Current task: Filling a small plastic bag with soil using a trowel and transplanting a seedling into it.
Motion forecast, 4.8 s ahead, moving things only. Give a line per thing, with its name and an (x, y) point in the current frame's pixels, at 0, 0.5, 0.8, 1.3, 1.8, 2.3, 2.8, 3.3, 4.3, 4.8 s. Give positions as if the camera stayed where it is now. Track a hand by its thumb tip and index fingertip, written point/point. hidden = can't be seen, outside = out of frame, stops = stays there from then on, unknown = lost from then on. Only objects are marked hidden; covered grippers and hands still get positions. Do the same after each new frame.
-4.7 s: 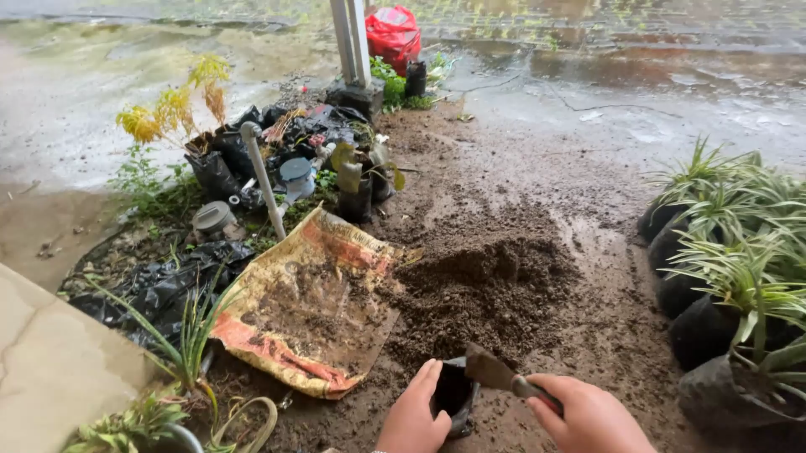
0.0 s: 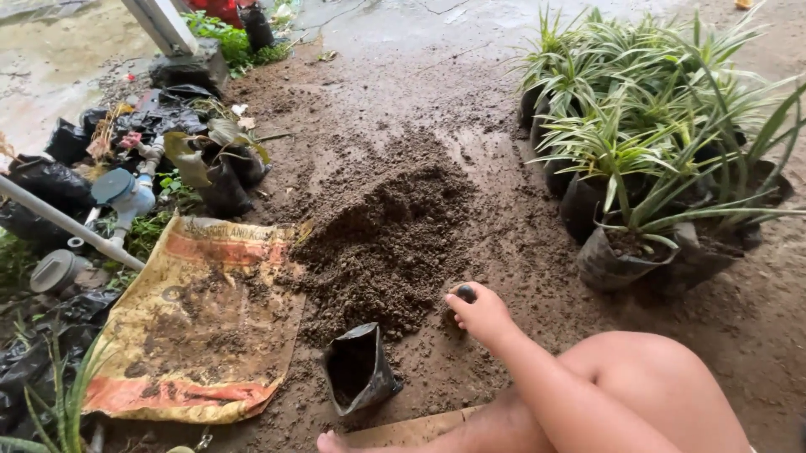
small metal trowel with dark handle: (461, 303) (456, 299) (441, 256) (383, 187) (409, 228) (354, 210) (396, 242) (345, 266) (455, 266) (445, 288)
right hand: (449, 294)/(450, 298) (437, 288)/(445, 302) (437, 245)/(440, 248) (384, 175)/(384, 175) (409, 222)/(409, 224) (354, 196)/(356, 199) (394, 234)/(398, 238) (344, 260)/(349, 265) (457, 270)/(475, 277) (450, 285)/(452, 298)

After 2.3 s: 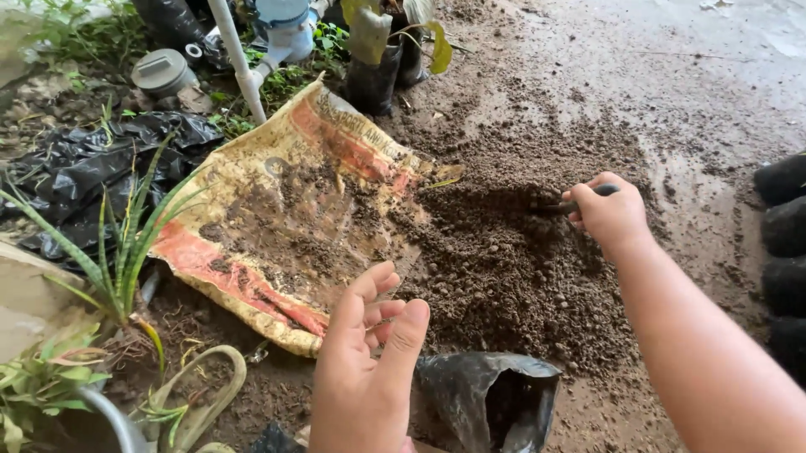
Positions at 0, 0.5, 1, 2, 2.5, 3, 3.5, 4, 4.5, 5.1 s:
small metal trowel with dark handle: (567, 206) (601, 277) (524, 270) (656, 346) (607, 354) (626, 349) (561, 426) (523, 426) (594, 423) (598, 427)
small black plastic planting bag: (491, 401) (491, 401) (491, 401) (510, 415) (509, 415) (513, 417) (515, 419) (511, 417) (517, 417) (523, 431)
left hand: (415, 303)/(394, 271) (423, 308)/(405, 274) (445, 311)/(429, 277) (489, 402)/(512, 389) (492, 396)/(518, 373) (509, 392)/(493, 371) (494, 373)/(489, 398) (493, 373)/(486, 402) (522, 390)/(484, 416) (494, 420)/outside
right hand: (579, 189)/(583, 195) (605, 266)/(607, 273) (526, 262)/(532, 274) (667, 358)/(671, 372) (623, 358)/(606, 368) (638, 353)/(627, 374) (596, 435)/(585, 436) outside/(527, 437) (556, 421)/(591, 440) (575, 435)/outside

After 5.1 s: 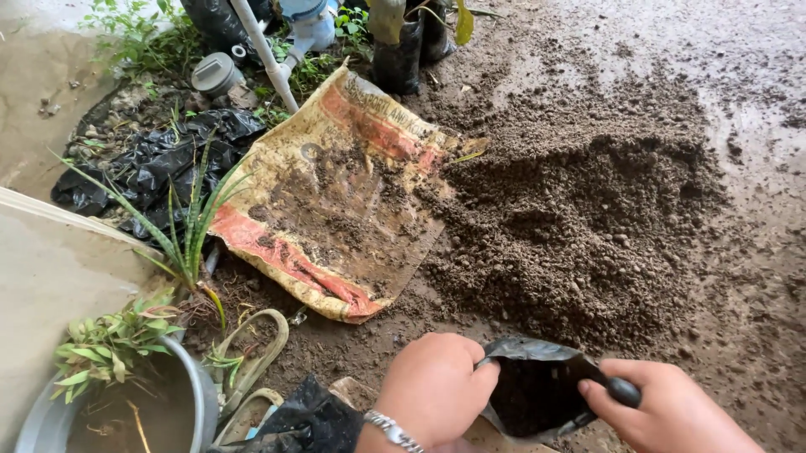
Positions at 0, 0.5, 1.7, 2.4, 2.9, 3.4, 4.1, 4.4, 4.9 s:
small metal trowel with dark handle: (609, 386) (654, 364) (674, 320) (680, 304) (637, 389) (597, 389) (719, 320) (685, 312) (653, 326)
small black plastic planting bag: (535, 388) (551, 382) (550, 391) (552, 393) (550, 401) (555, 395) stops
left hand: (488, 367)/(460, 401) (494, 365)/(479, 383) (536, 335)/(521, 358) (532, 339)/(519, 356) (530, 332)/(516, 354) (530, 335)/(519, 358) (524, 360)/(519, 345) stops
right hand: (585, 393)/(601, 418) (621, 354)/(654, 394) (692, 333)/(683, 322) (706, 318)/(688, 307) (684, 401)/(664, 380) (597, 416)/(598, 402) (716, 312)/(721, 324) (699, 305)/(695, 307) (662, 329)/(667, 330)

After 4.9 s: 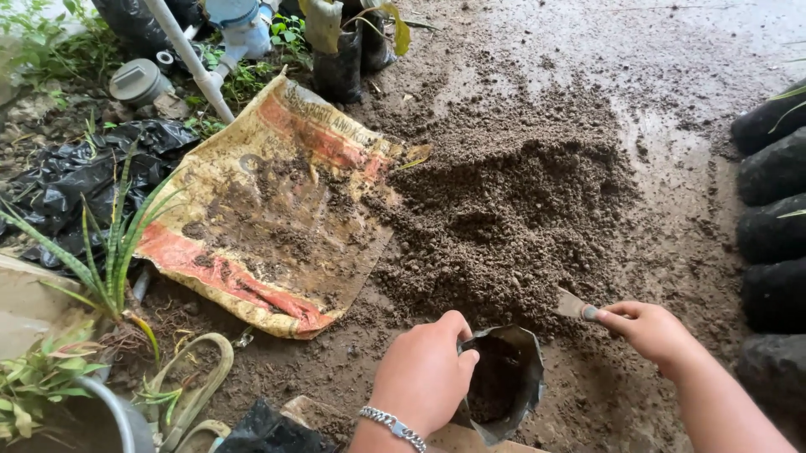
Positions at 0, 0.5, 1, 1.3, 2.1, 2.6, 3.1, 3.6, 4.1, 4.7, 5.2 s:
small metal trowel with dark handle: (588, 312) (586, 307) (589, 291) (597, 294) (539, 367) (536, 376) (665, 305) (604, 282) (641, 309) (602, 303) (598, 298)
left hand: (472, 353)/(466, 345) (472, 354)/(467, 349) (474, 354)/(468, 349) (478, 351)/(465, 355) (460, 348)/(454, 371) stops
right hand: (595, 314)/(600, 315) (593, 308)/(594, 309) (598, 297)/(593, 296) (608, 298)/(603, 298) (544, 390)/(547, 374) (539, 397)/(544, 380) (686, 290)/(686, 306) (602, 279)/(604, 287) (654, 306)/(676, 318) (610, 301)/(620, 311) (601, 295)/(609, 304)

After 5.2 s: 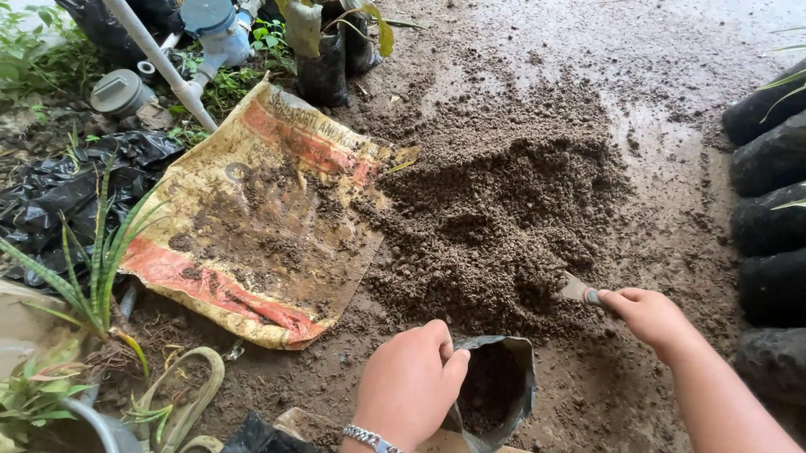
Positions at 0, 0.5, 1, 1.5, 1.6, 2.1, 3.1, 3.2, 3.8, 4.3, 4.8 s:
small metal trowel with dark handle: (591, 296) (594, 286) (558, 370) (529, 381) (505, 382) (534, 402) (591, 277) (613, 268) (557, 293) (575, 274) (581, 373)
left hand: (459, 352)/(442, 375) (462, 350)/(444, 373) (459, 348)/(443, 375) (461, 345)/(446, 373) (460, 347)/(445, 372) (461, 348)/(444, 373) (474, 366)/(443, 379) (475, 367)/(445, 379) (474, 368)/(443, 379) (465, 366)/(435, 386) (459, 363)/(437, 392)
right hand: (593, 293)/(602, 301) (602, 283)/(602, 288) (573, 368)/(583, 353) (533, 411)/(528, 381) (519, 428)/(511, 392) (546, 426)/(540, 415) (605, 282)/(602, 283) (631, 272)/(627, 272) (563, 300)/(560, 295) (582, 288)/(572, 283) (598, 381)/(582, 377)

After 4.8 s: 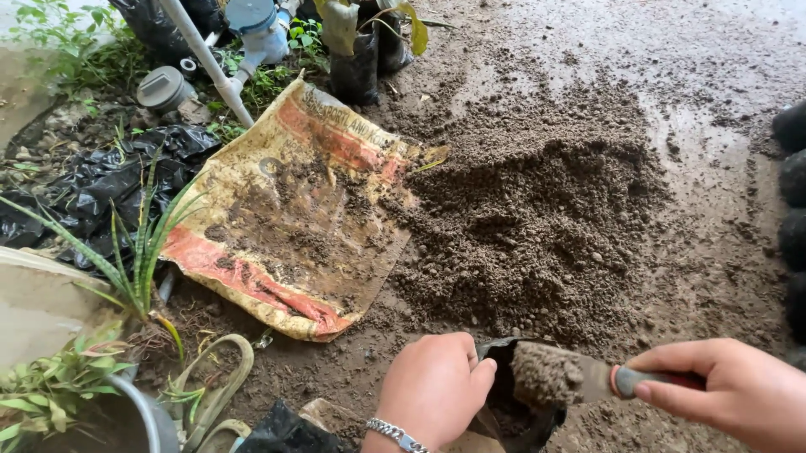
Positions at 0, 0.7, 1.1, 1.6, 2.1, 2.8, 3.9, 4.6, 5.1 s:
small metal trowel with dark handle: (616, 381) (647, 352) (677, 296) (634, 320) (634, 316) (648, 354) (567, 390) (693, 308) (641, 312)
left hand: (492, 362)/(468, 390) (484, 357)/(473, 390) (485, 358)/(472, 385) (486, 361)/(474, 388) (494, 355)/(473, 375) (498, 398)/(512, 342) (475, 402)/(514, 338) stops
right hand: (635, 390)/(616, 386) (674, 372)/(663, 358) (683, 303)/(680, 297) (646, 329)/(635, 317) (654, 322)/(635, 315) (683, 352)/(654, 347) (575, 416)/(579, 407) (680, 298)/(692, 311) (668, 312)/(671, 309)

